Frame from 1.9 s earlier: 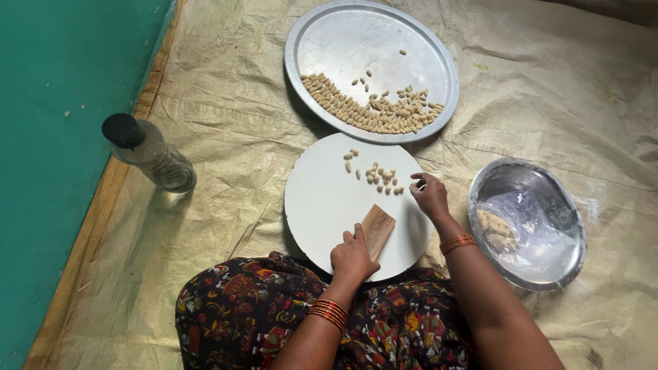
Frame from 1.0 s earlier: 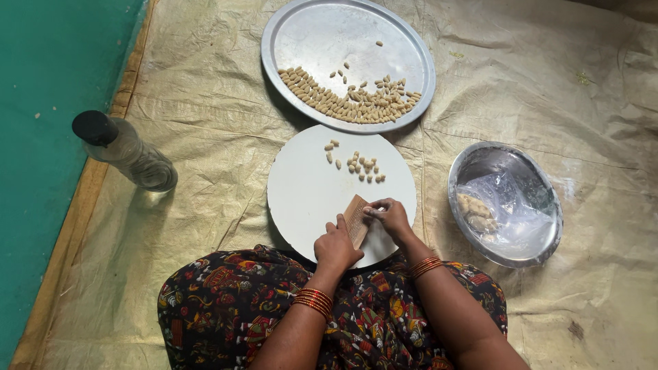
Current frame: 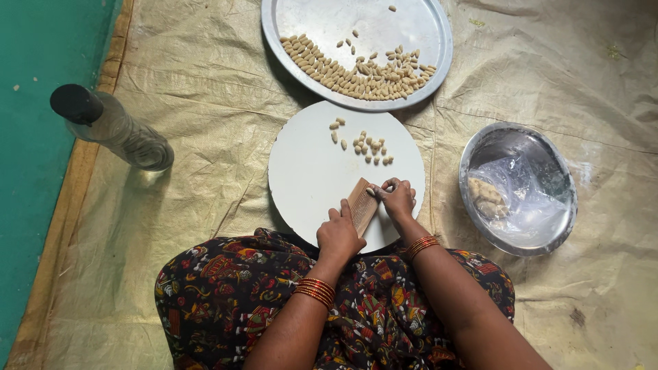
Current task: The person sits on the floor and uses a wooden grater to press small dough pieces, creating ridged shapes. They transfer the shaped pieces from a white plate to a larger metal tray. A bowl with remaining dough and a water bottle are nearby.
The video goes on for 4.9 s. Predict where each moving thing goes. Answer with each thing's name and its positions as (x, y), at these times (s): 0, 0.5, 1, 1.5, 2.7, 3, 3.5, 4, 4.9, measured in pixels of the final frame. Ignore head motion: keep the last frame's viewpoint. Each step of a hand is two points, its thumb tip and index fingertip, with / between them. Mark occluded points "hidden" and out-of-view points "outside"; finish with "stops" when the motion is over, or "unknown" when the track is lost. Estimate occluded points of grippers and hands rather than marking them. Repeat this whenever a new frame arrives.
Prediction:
small dough piece: (370, 191) (372, 189) (372, 188) (372, 189) (351, 153) stops
small dough piece: hidden hidden hidden hidden hidden (374, 168) (385, 178) (370, 190) (363, 201)
right hand: (369, 189)/(382, 193) (372, 184)/(382, 190) (380, 181)/(377, 190) (370, 192)/(376, 188) (364, 173)/(362, 170) (371, 173)/(375, 161) (382, 178)/(382, 174) (370, 190)/(370, 188) (363, 200)/(372, 201)

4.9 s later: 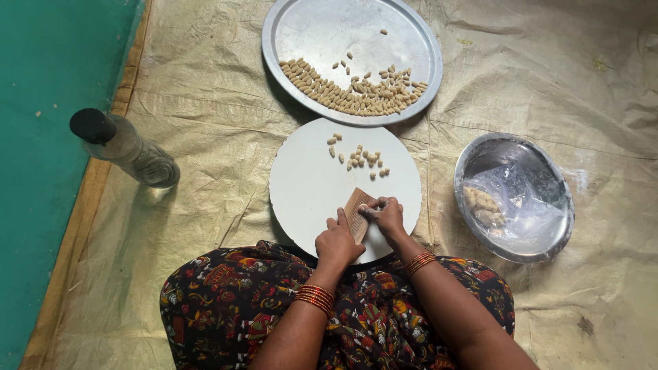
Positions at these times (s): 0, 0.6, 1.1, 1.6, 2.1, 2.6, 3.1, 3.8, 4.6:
small dough piece: (361, 210) (366, 200) (368, 198) (370, 193) (331, 160) stops
small dough piece: (372, 176) (372, 176) (372, 176) (372, 176) (377, 178) (381, 180) (369, 199) (360, 208) (365, 199)
right hand: (361, 210)/(369, 209) (367, 198)/(377, 201) (375, 186)/(374, 194) (369, 193)/(374, 195) (369, 184)/(368, 181) (379, 179)/(378, 174) (367, 199)/(368, 198) (359, 206)/(369, 205) (364, 194)/(374, 198)

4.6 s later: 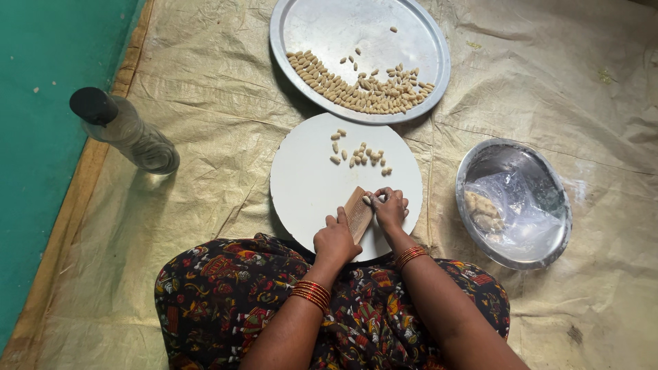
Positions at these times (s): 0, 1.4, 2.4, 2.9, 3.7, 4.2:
small dough piece: (366, 199) hidden (337, 169) stops
small dough piece: (383, 173) (383, 173) (386, 178) (371, 199) (368, 201) (355, 211)
right hand: (365, 195)/(375, 199) (371, 191)/(373, 186) (386, 180)/(384, 177) (371, 199)/(372, 200) (368, 200)/(368, 198) (355, 210)/(366, 207)

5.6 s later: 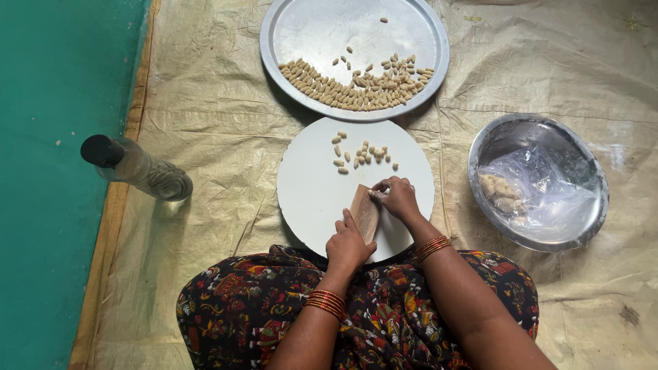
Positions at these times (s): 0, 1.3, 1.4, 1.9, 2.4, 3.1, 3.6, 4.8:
small dough piece: (371, 192) (331, 167) stops
small dough piece: (395, 166) (390, 172) (387, 176) (378, 194) (366, 207) (370, 193) (371, 192) (327, 175)
right hand: (370, 194)/(375, 191) (386, 172)/(387, 168) (385, 175)/(385, 175) (377, 191)/(377, 190) (364, 205)/(377, 206) (369, 188)/(380, 190) (371, 195)/(374, 189) (378, 179)/(379, 174)

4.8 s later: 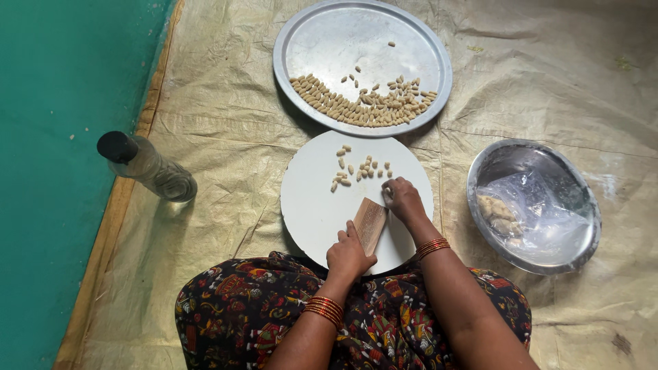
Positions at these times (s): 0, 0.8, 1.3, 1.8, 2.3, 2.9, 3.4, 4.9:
small dough piece: hidden (393, 195) (389, 198) (378, 207) (377, 211) (374, 218) (373, 211) (349, 188)
left hand: (374, 260)/(345, 221) (378, 258)/(345, 220) (381, 256)/(353, 214) stops
right hand: (384, 193)/(385, 189) (392, 194)/(392, 195) (388, 198)/(389, 199) (377, 209)/(379, 209) (378, 211)/(378, 212) (374, 216)/(385, 213) (372, 209)/(385, 208) (386, 187)/(389, 182)

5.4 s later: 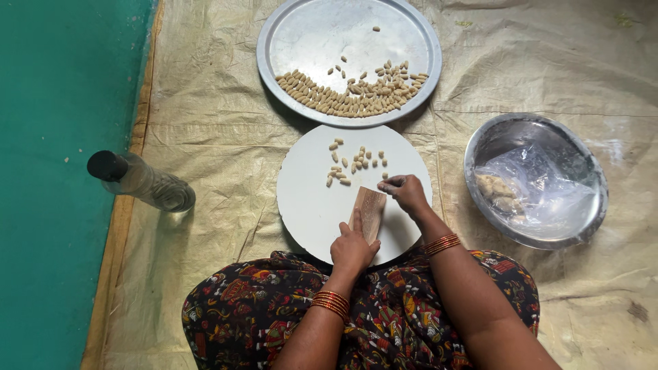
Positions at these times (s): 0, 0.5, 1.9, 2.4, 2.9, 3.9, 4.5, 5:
small dough piece: (381, 185) (373, 200) (372, 195) (372, 193) (347, 171) stops
small dough piece: (385, 176) (385, 176) (385, 176) (385, 176) (384, 180) (382, 190) (371, 209) (371, 201)
right hand: (379, 187)/(382, 184) (373, 200)/(374, 199) (370, 191)/(382, 193) (370, 196)/(376, 192) (390, 182)/(381, 173) (379, 189)/(380, 188) (369, 212)/(380, 203) (368, 200)/(384, 194)

